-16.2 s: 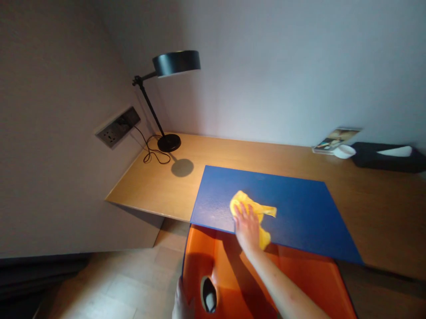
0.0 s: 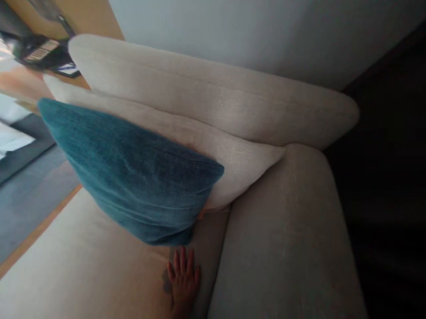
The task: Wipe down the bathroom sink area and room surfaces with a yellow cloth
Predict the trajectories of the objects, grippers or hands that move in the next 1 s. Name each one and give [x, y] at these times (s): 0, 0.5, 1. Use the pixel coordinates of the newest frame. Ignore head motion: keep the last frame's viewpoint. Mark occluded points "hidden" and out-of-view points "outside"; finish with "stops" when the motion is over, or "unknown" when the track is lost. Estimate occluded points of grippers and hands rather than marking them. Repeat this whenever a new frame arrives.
dark curtain: [389, 168] [406, 130] outside

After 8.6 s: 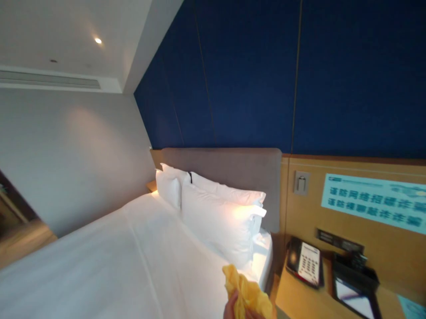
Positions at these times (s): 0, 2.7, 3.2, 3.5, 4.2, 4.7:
yellow cleaning cloth: hidden hidden [281, 221] [284, 236] outside [343, 268]
black notepad holder with pen: [355, 287] [355, 287] [355, 287] [355, 287] [348, 281] [317, 285]

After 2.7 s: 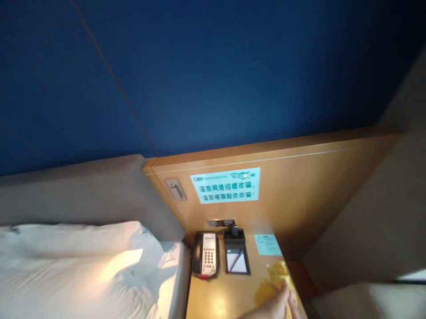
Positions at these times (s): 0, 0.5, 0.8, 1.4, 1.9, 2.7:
yellow cleaning cloth: hidden [186, 230] [195, 240] [281, 272] [237, 234] [321, 307]
black notepad holder with pen: [236, 253] [236, 253] [236, 253] [240, 246] [223, 275] [247, 240]

